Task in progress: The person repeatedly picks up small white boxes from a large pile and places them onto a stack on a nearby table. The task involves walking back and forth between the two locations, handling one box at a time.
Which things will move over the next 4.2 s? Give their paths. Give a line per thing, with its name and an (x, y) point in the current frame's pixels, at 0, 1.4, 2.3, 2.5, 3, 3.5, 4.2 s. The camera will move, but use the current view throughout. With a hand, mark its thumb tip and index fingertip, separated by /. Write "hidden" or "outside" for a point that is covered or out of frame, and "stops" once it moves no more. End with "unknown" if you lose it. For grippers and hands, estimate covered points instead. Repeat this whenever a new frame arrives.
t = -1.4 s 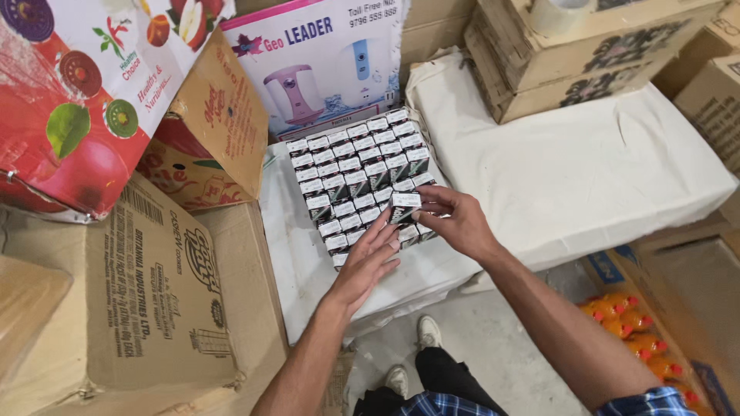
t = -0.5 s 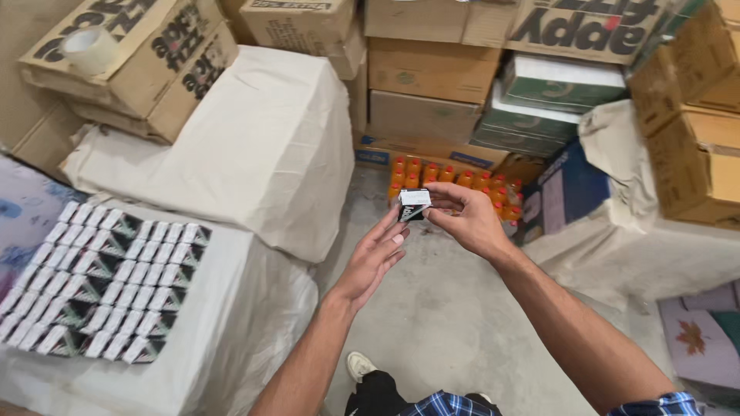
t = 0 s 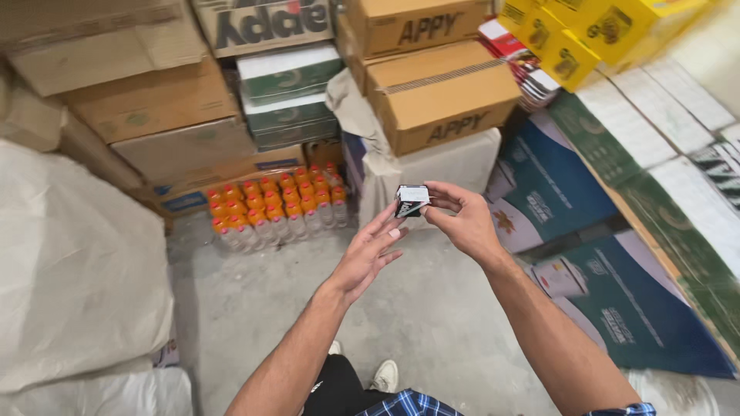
small black carton with white top: (412, 200) outside outside stops
left hand: (400, 233)/(394, 201) outside outside/(732, 219) outside/(731, 222) outside outside (707, 111)/(710, 67)
right hand: (427, 214)/(427, 185) outside outside outside outside outside outside/(738, 88)

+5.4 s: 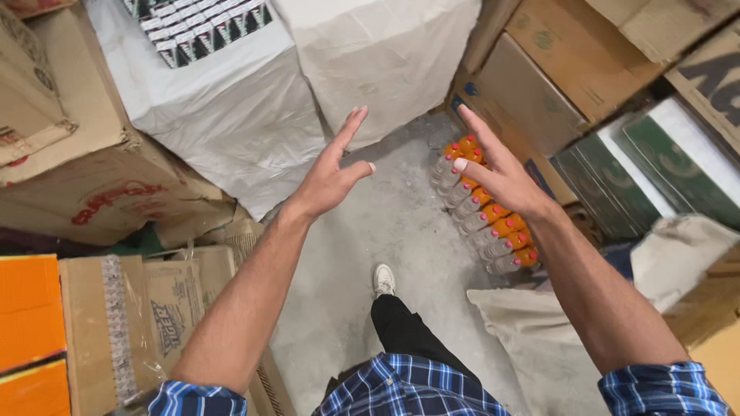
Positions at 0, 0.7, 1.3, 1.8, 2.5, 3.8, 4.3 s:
small black carton with white top: hidden outside outside outside outside (511, 277) outside
left hand: (372, 171)/(367, 109) (230, 60)/(209, 19) (156, 42)/(157, 42) outside/(141, 28) outside/(164, 5) (508, 270)/(506, 264) outside
right hand: (458, 167)/(462, 109) (282, 41)/(276, 1) (196, 38)/(191, 20) (165, 20)/(158, 8) (187, 12)/outside (492, 290)/(529, 277) outside

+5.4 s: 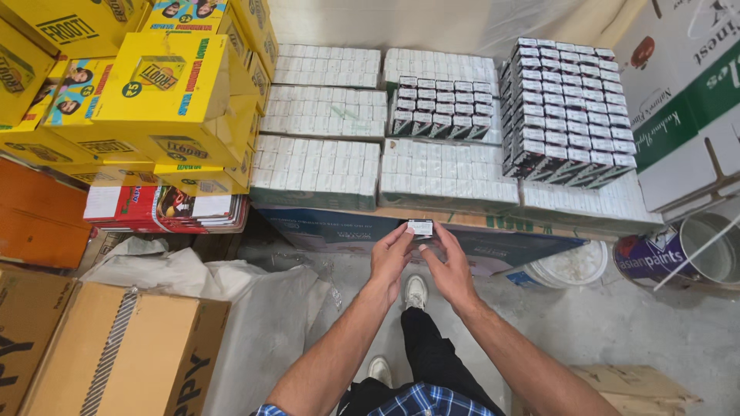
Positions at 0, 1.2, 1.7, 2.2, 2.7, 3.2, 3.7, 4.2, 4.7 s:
small black carton with white top: (420, 229) (397, 140) (396, 137) (396, 137) hidden hidden hidden hidden hidden
left hand: (413, 228)/(408, 224) (392, 141)/(385, 142) (376, 140)/(370, 133) (275, 245)/(241, 215) outside outside outside unknown
right hand: (422, 252)/(434, 224) (403, 153)/(410, 139) (403, 145)/(397, 143) (306, 208)/(277, 178) outside outside outside unknown

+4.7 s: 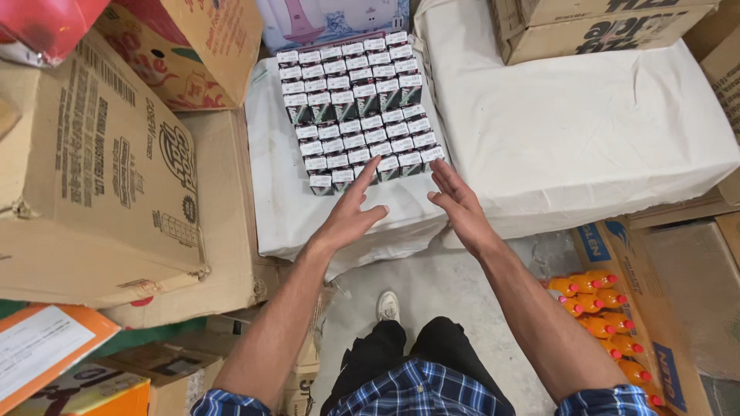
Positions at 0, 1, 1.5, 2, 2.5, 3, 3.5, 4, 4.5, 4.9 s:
small black carton with white top: (410, 88) (407, 88) (412, 94) (437, 130) (501, 227) outside outside outside outside outside
left hand: (385, 211)/(381, 156) (411, 119)/(396, 84) (415, 122)/(398, 87) (436, 172)/(423, 117) (477, 267)/(489, 207) outside outside outside outside outside
right hand: (430, 196)/(438, 159) (414, 115)/(417, 87) (417, 109)/(423, 89) (441, 147)/(451, 125) (499, 247)/(524, 223) outside outside outside outside outside

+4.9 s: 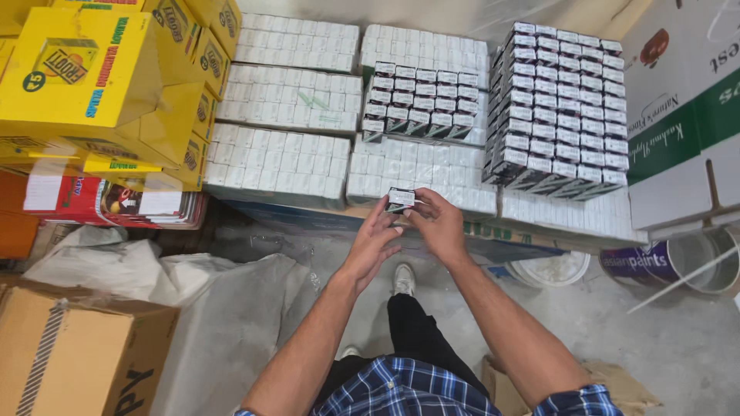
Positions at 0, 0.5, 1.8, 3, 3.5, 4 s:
small black carton with white top: (400, 201) (394, 155) (391, 124) hidden hidden hidden
left hand: (402, 231)/(384, 195) (407, 167)/(387, 161) (374, 137)/(371, 117) outside outside outside
right hand: (406, 214)/(413, 192) (404, 170)/(408, 150) (401, 119)/(400, 112) outside outside outside

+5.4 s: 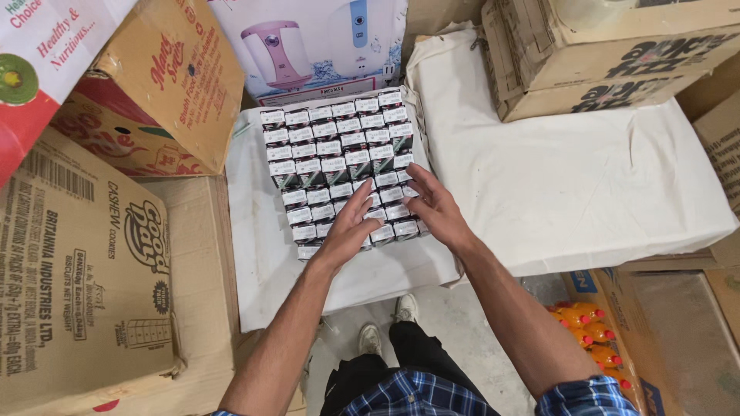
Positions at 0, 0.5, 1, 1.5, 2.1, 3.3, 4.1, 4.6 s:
small black carton with white top: (382, 157) (381, 156) (382, 161) (396, 191) (511, 323) outside hidden outside
left hand: (382, 225)/(371, 179) (389, 201)/(369, 164) (390, 200)/(371, 168) (401, 233)/(378, 186) (487, 372)/(490, 292) outside outside outside
right hand: (405, 202)/(412, 163) (386, 178)/(393, 151) (388, 173)/(396, 155) (402, 205)/(406, 178) (503, 331)/(537, 301) outside outside outside

